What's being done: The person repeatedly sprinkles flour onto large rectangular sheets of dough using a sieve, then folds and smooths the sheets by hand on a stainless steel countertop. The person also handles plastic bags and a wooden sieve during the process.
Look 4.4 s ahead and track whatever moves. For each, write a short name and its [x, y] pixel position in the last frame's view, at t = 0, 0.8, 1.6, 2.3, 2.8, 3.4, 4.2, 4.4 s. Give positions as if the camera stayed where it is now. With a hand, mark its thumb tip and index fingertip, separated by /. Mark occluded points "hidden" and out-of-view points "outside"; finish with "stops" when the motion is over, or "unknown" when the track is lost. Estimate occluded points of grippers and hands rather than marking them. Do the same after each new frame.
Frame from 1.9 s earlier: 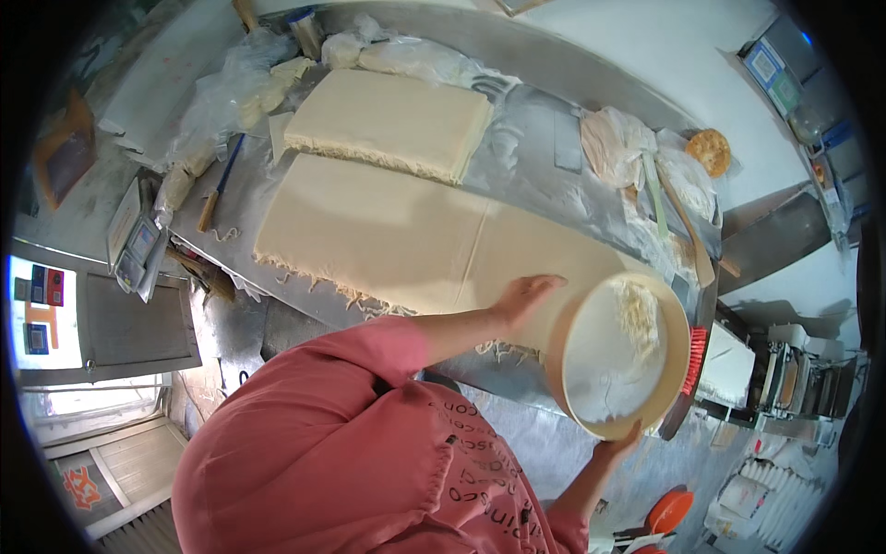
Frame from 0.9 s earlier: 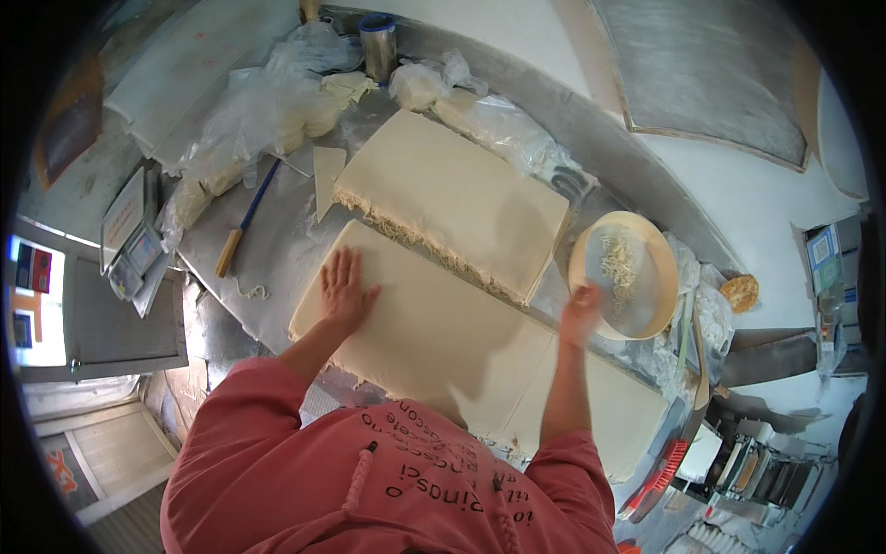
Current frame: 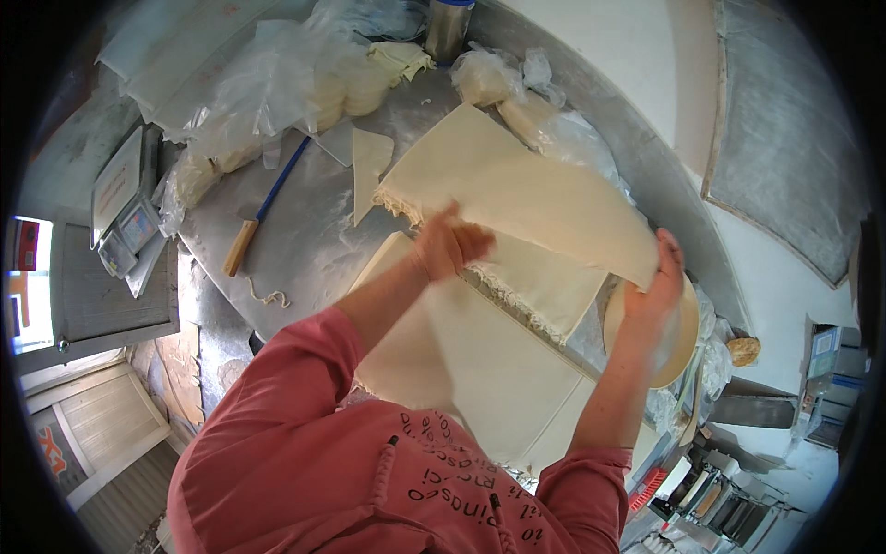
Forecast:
rectangular dough sheet: [519, 194] [445, 338] [437, 337] [426, 334] [436, 335] [442, 339] [523, 389] [531, 398]
left hand: [453, 204]/[484, 222] [349, 331]/[353, 327] [334, 335]/[339, 334] [339, 350]/[343, 344] [340, 344]/[346, 347] [402, 328]/[391, 290] [376, 256]/[394, 237] [518, 390]/[541, 375]
right hand: [665, 242]/[661, 232] [541, 425]/[542, 417] [531, 394]/[530, 393] [407, 370]/[408, 363] [378, 324]/[382, 324] [455, 328]/[458, 334] [617, 477]/[615, 475] [616, 484]/[614, 482]

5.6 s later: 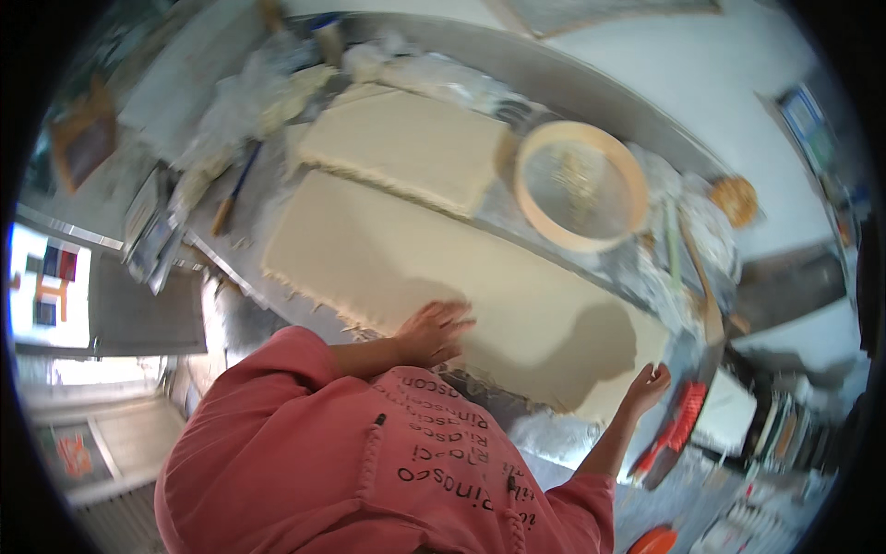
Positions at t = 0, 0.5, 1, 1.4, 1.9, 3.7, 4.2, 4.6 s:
round wooden sieve: [581, 186] [583, 192] [342, 216] [342, 240] [593, 358] [592, 391] [577, 355] [579, 270]
left hand: [457, 348]/[468, 315] [346, 287]/[332, 256] [263, 207]/[278, 198] [255, 207]/[274, 194] [520, 269]/[525, 251] [547, 369]/[552, 330] [524, 345]/[515, 303] [510, 249]/[505, 224]
right hand: [647, 364]/[659, 363] [630, 235]/[619, 240] [438, 245]/[450, 248] [428, 278]/[439, 274] [603, 428]/[602, 419] [627, 431]/[656, 435] [547, 384]/[549, 356] [634, 322]/[639, 309]

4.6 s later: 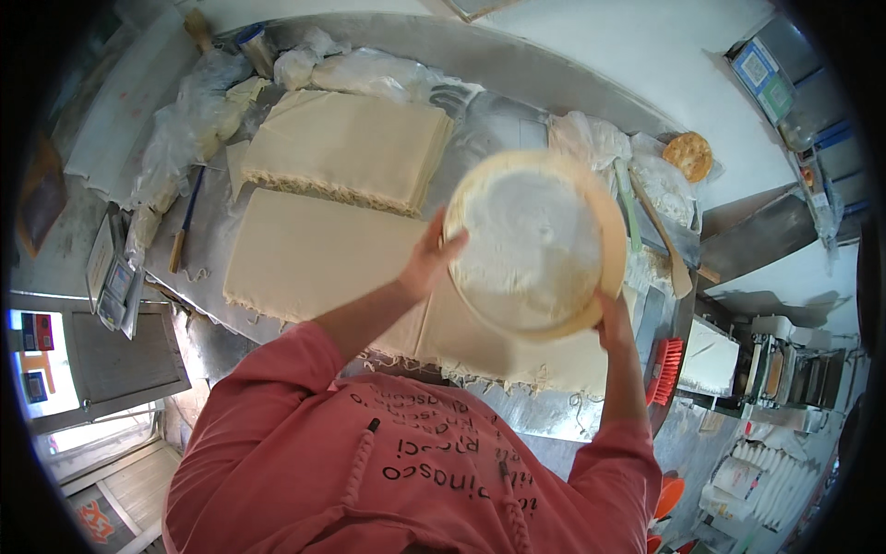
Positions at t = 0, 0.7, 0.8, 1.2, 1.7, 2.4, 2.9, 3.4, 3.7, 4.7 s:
round wooden sieve: [533, 245] [513, 140] stops
rectangular dough sheet: [349, 147] [349, 147] [349, 147] [349, 147] [344, 145] [335, 140] [315, 187] [329, 262] stops
left hand: [458, 238]/[450, 212] [446, 296]/[444, 253] [437, 300]/[436, 258] [282, 275]/[261, 247] [304, 179]/[304, 155] [341, 200]/[357, 211] [234, 186]/[239, 191] [250, 288]/[257, 287] [247, 285]/[255, 284] [240, 284]/[240, 281]
right hand: [597, 288]/[601, 274] [524, 274]/[545, 253] [574, 292]/[598, 277] [550, 323]/[572, 309] [431, 178]/[444, 177] [416, 151]/[422, 144] [444, 206]/[447, 199] [455, 297]/[460, 303] [455, 308]/[458, 318] [445, 302]/[445, 311]

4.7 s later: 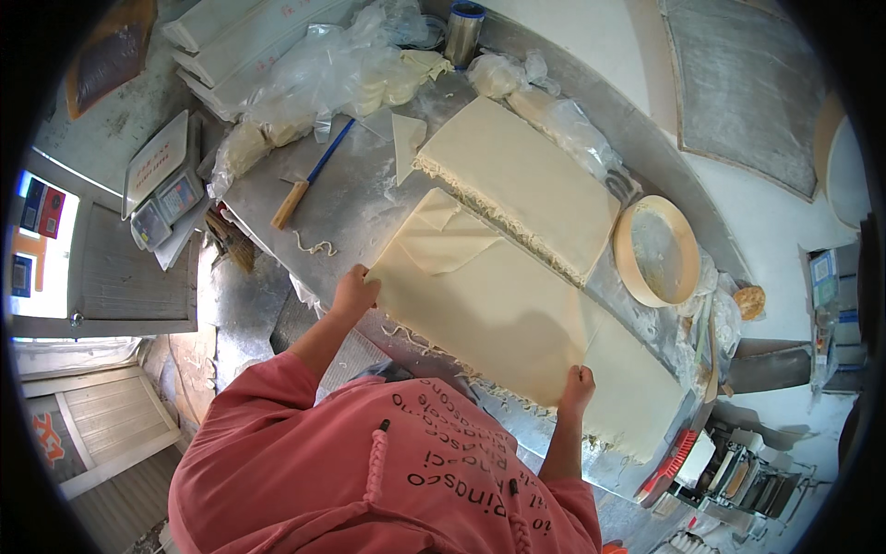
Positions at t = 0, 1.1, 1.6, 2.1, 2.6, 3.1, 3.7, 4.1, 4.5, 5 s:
rectangular dough sheet: [480, 298] [482, 298] [477, 293] [497, 301] [542, 333] [545, 341] [547, 346] [535, 333] stops
left hand: [376, 279]/[373, 274] [439, 199]/[439, 196] [413, 246]/[422, 229] [436, 276]/[436, 267] [429, 291]/[441, 265] [522, 348]/[540, 320] [534, 358]/[548, 326] [509, 380]/[513, 350] [449, 328]/[438, 299] [477, 239]/[470, 208]
right hand: [574, 365]/[569, 372] [581, 343]/[582, 349] [516, 329]/[523, 322] [464, 278]/[458, 277] [653, 397]/[658, 394] [616, 387]/[617, 386] [657, 428]/[653, 433] [662, 428]/[660, 432] [667, 329]/[661, 327] [669, 300]/[660, 301]

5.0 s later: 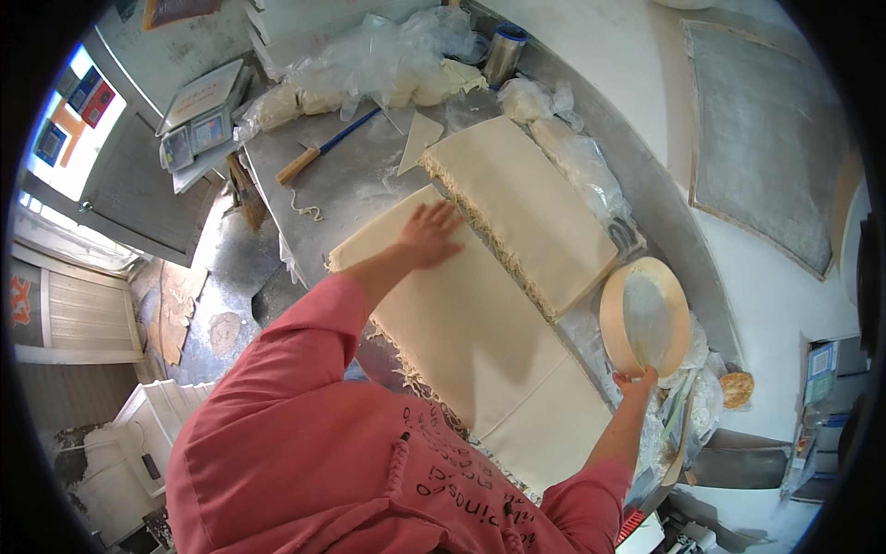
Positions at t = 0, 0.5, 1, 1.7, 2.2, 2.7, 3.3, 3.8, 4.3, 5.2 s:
round wooden sieve: [645, 319] [459, 255] [557, 378] [580, 497] [643, 345] [644, 320] stops
rectangular dough sheet: [526, 211] [526, 211] [526, 211] [526, 211] [526, 211] [524, 212] [518, 192] [487, 266] [447, 302] [460, 295]
left hand: [460, 247]/[462, 215] [376, 188]/[395, 184] [462, 258]/[471, 246] [584, 457]/[590, 423] [493, 301]/[509, 267] [505, 262]/[514, 234] [510, 238]/[520, 259] [415, 201]/[417, 199] [364, 264]/[368, 259] [355, 262]/[356, 267]
right hand: [649, 368]/[640, 368] [520, 332]/[526, 326] [557, 443]/[559, 438] [563, 546]/[562, 538] [645, 400]/[646, 412] [572, 306]/[580, 309] [607, 246]/[606, 251] [584, 383]/[586, 377] [515, 413]/[516, 423] [401, 257]/[402, 258]

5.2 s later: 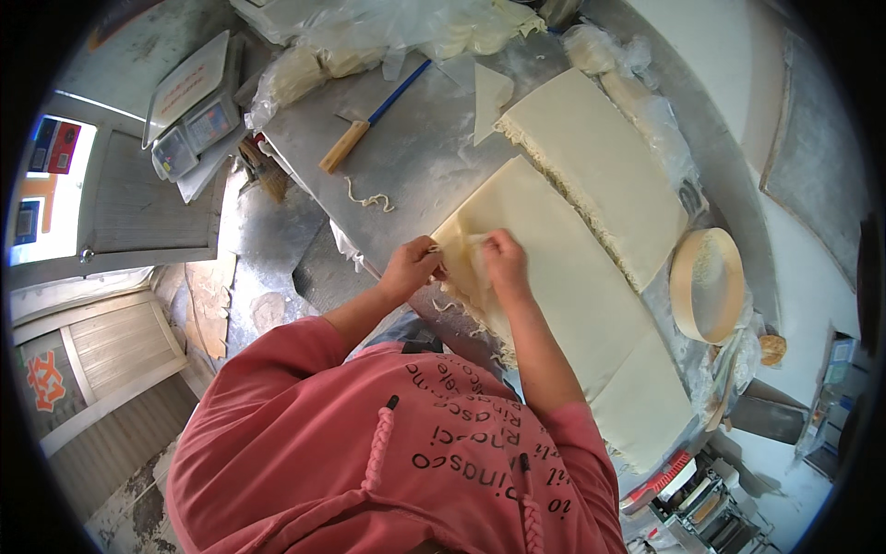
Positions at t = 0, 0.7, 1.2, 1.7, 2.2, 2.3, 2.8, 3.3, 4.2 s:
round wooden sieve: [706, 285] [706, 285] [706, 285] [706, 285] [706, 285] [706, 285] [710, 291] [642, 204] [622, 197]
rectangular dough sheet: [540, 263] [593, 327] [598, 351] [606, 361] [604, 354] stops
left hand: [440, 254]/[441, 259] [513, 215]/[522, 184] [582, 363]/[604, 336] [592, 362]/[618, 335] [549, 389]/[569, 370] [539, 347]/[555, 324] [586, 311]/[591, 299] [613, 210]/[606, 201] [601, 199]/[592, 194]
right hand: [490, 242]/[490, 241] [656, 432]/[655, 429] [645, 421]/[645, 416] [649, 459]/[645, 460] [656, 449]/[664, 454] [667, 428]/[674, 428] [701, 328]/[696, 325] [702, 333]/[709, 327] [743, 323]/[742, 318]

